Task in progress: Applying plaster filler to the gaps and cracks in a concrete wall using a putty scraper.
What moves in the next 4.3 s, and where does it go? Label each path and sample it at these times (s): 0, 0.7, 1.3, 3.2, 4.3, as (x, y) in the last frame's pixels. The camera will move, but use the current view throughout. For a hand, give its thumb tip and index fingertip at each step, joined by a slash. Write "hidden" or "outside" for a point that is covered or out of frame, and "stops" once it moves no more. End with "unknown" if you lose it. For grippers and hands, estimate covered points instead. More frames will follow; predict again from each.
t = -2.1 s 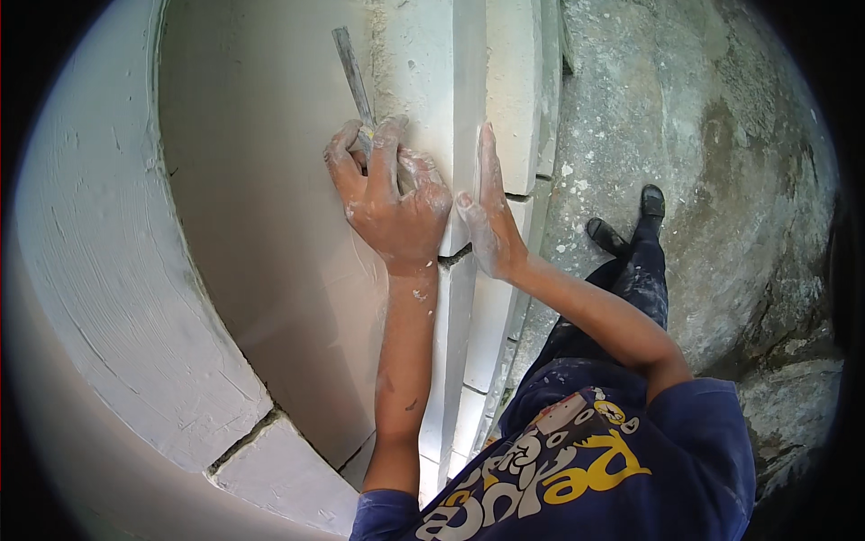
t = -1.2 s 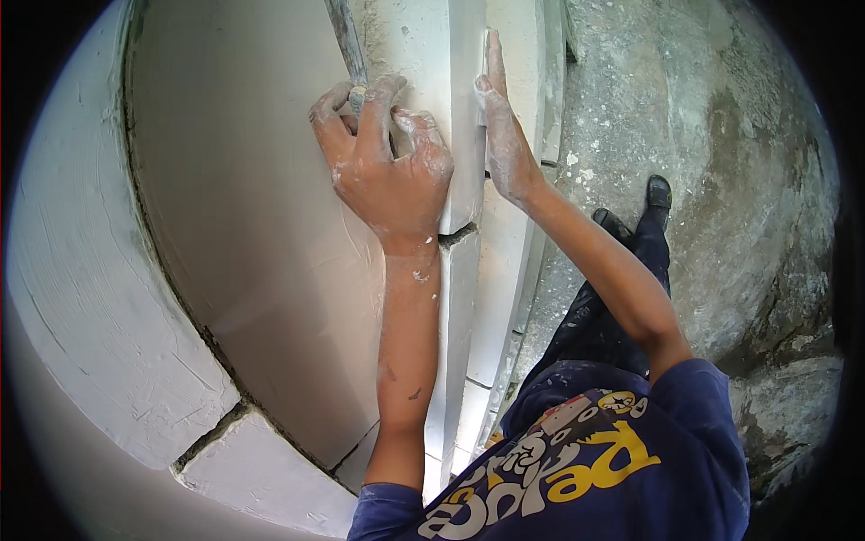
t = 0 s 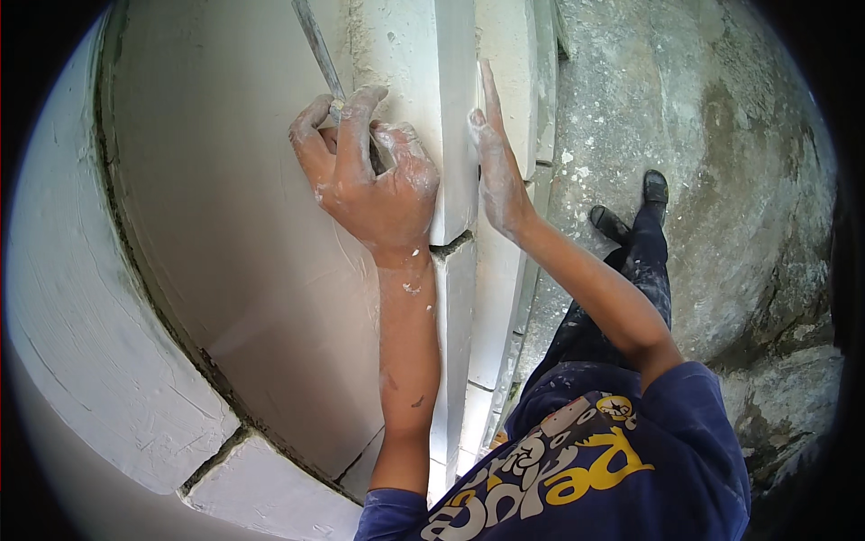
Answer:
putty scraper: (337, 95) (331, 94) (336, 86) (343, 89) (498, 242)
folded sandpaper sheet: (478, 103) (464, 140) (495, 128) (499, 80) (509, 184)
left hand: (384, 139)/(381, 94) (379, 138)/(378, 92) (390, 133)/(385, 89) (387, 119)/(377, 79) (525, 266)/(472, 219)
right hand: (465, 122)/(483, 75) (447, 181)/(466, 117) (458, 170)/(463, 107) (490, 63)/(485, 41) (473, 199)/(473, 139)

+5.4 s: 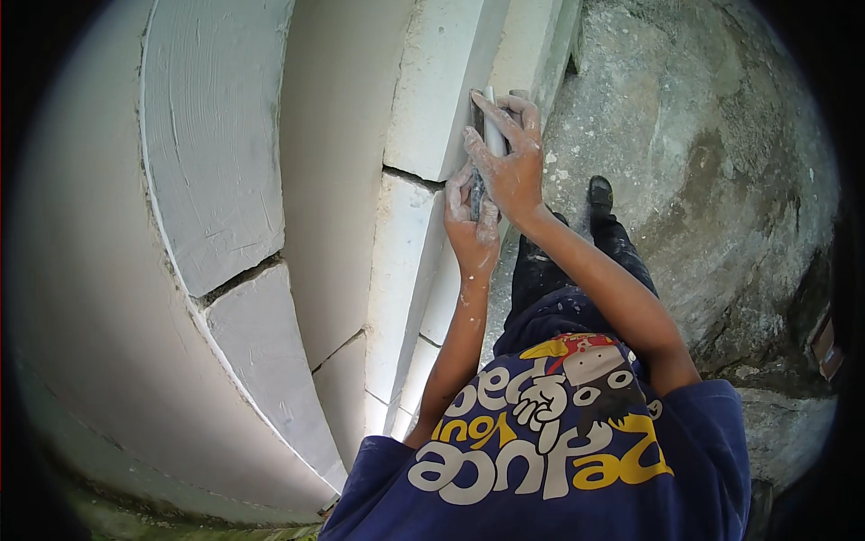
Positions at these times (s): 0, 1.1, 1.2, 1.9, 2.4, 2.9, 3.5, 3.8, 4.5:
putty scraper: (477, 176) (475, 176) (476, 179) (480, 176) (481, 179) (407, 223) (390, 209) (391, 214) (397, 195)
folded sandpaper sheet: (493, 127) (493, 120) (492, 126) (496, 123) (494, 131) (479, 135) (465, 123) (448, 180) (479, 100)
left hand: (495, 192)/(468, 168) (492, 185)/(473, 163) (493, 188)/(474, 165) (496, 190)/(476, 166) (498, 190)/(477, 170) (427, 243)/(396, 222) (402, 227)/(377, 207) (403, 228)/(376, 208) (408, 223)/(385, 197)
right hand: (468, 138)/(475, 99) (468, 132)/(472, 92) (468, 135)/(472, 96) (470, 134)/(476, 95) (474, 138)/(478, 101) (451, 159)/(473, 111) (438, 135)/(478, 82) (432, 176)/(470, 121) (470, 108)/(496, 69)

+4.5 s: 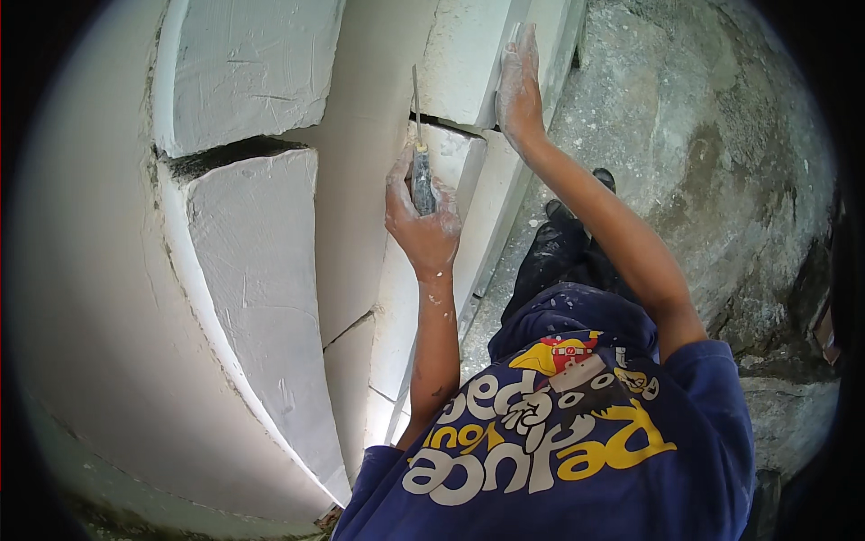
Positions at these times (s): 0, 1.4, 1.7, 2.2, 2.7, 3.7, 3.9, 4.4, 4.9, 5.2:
putty scraper: (420, 151) (603, 150) (582, 126) (545, 102) (534, 104) (523, 84) (524, 85) (527, 77) (520, 79) (517, 82)
folded sandpaper sheet: (508, 61) (685, 154) (624, 112) (592, 65) (566, 63) (546, 48) (550, 43) (551, 35) (543, 38) (541, 41)
left hand: (430, 184)/(408, 153) (575, 115)/(582, 112) (560, 108)/(569, 103) (544, 91)/(538, 86) (524, 94)/(505, 117) (510, 96)/(495, 128) (509, 94)/(497, 128) (511, 85)/(498, 116) (507, 90)/(494, 118) (505, 93)/(490, 118)
right hand: (501, 65)/(524, 34) (666, 170)/(655, 154) (628, 154)/(606, 117) (600, 83)/(570, 84) (580, 78)/(542, 88) (545, 66)/(519, 83) (546, 60)/(519, 79) (547, 53)/(523, 71) (546, 58)/(524, 72) (541, 62)/(520, 75)

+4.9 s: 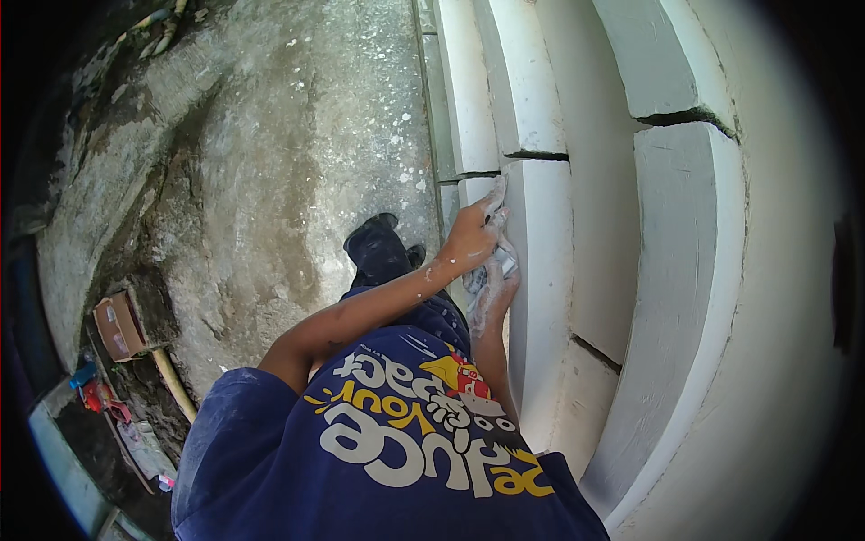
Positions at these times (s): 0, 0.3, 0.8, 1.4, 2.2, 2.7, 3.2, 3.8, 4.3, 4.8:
putty scraper: (496, 223) (498, 220) (499, 220) (496, 214) (498, 216) (503, 214) stops
right hand: (484, 251)/(493, 232) (486, 245)/(495, 228) (487, 247)/(497, 230) (486, 248)/(495, 230) (491, 248)/(497, 230) (495, 249)/(497, 232) (496, 248)/(497, 230) (494, 247)/(496, 230) (499, 246)/(500, 228) (503, 246)/(503, 225)

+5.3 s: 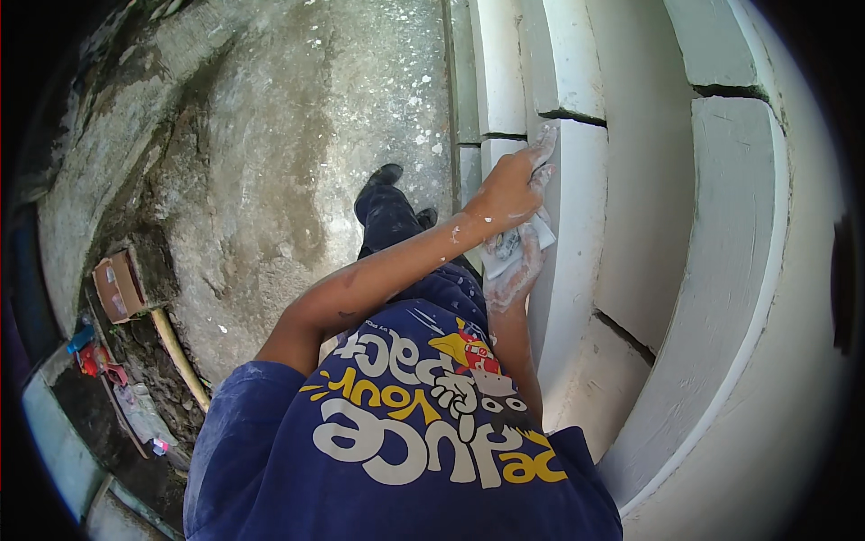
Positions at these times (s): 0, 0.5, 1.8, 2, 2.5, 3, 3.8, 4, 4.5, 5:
putty scraper: (538, 179) (539, 173) (540, 177) (538, 190) (538, 184) (532, 187) (527, 182) (525, 197) (529, 190) (525, 183)
folded sandpaper sheet: (518, 242) (521, 240) (520, 248) (517, 261) (518, 252) (512, 252) (510, 246) (507, 260) (510, 252) (509, 244)

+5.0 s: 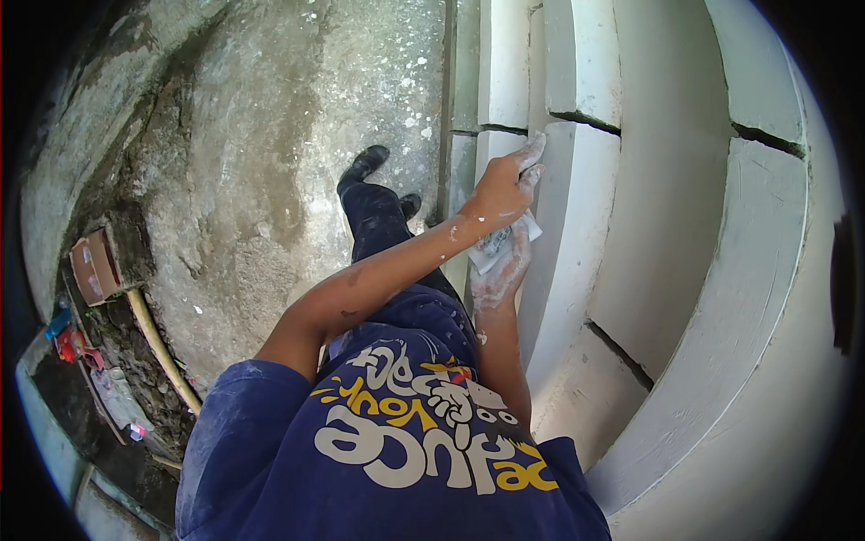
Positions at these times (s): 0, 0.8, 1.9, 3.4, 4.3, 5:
putty scraper: (526, 181) (526, 179) (526, 186) (454, 174) (276, 60) outside
folded sandpaper sheet: (503, 243) (499, 243) (497, 249) (472, 241) (461, 243) (449, 174)
left hand: (538, 169)/(541, 139) (530, 177)/(537, 146) (532, 175)/(540, 145) (473, 147)/(481, 147) (278, 40)/(284, 51) outside
right hand: (518, 218)/(513, 200) (517, 220)/(509, 202) (513, 225)/(509, 207) (474, 223)/(481, 206) (456, 231)/(458, 241) (471, 182)/(465, 172)

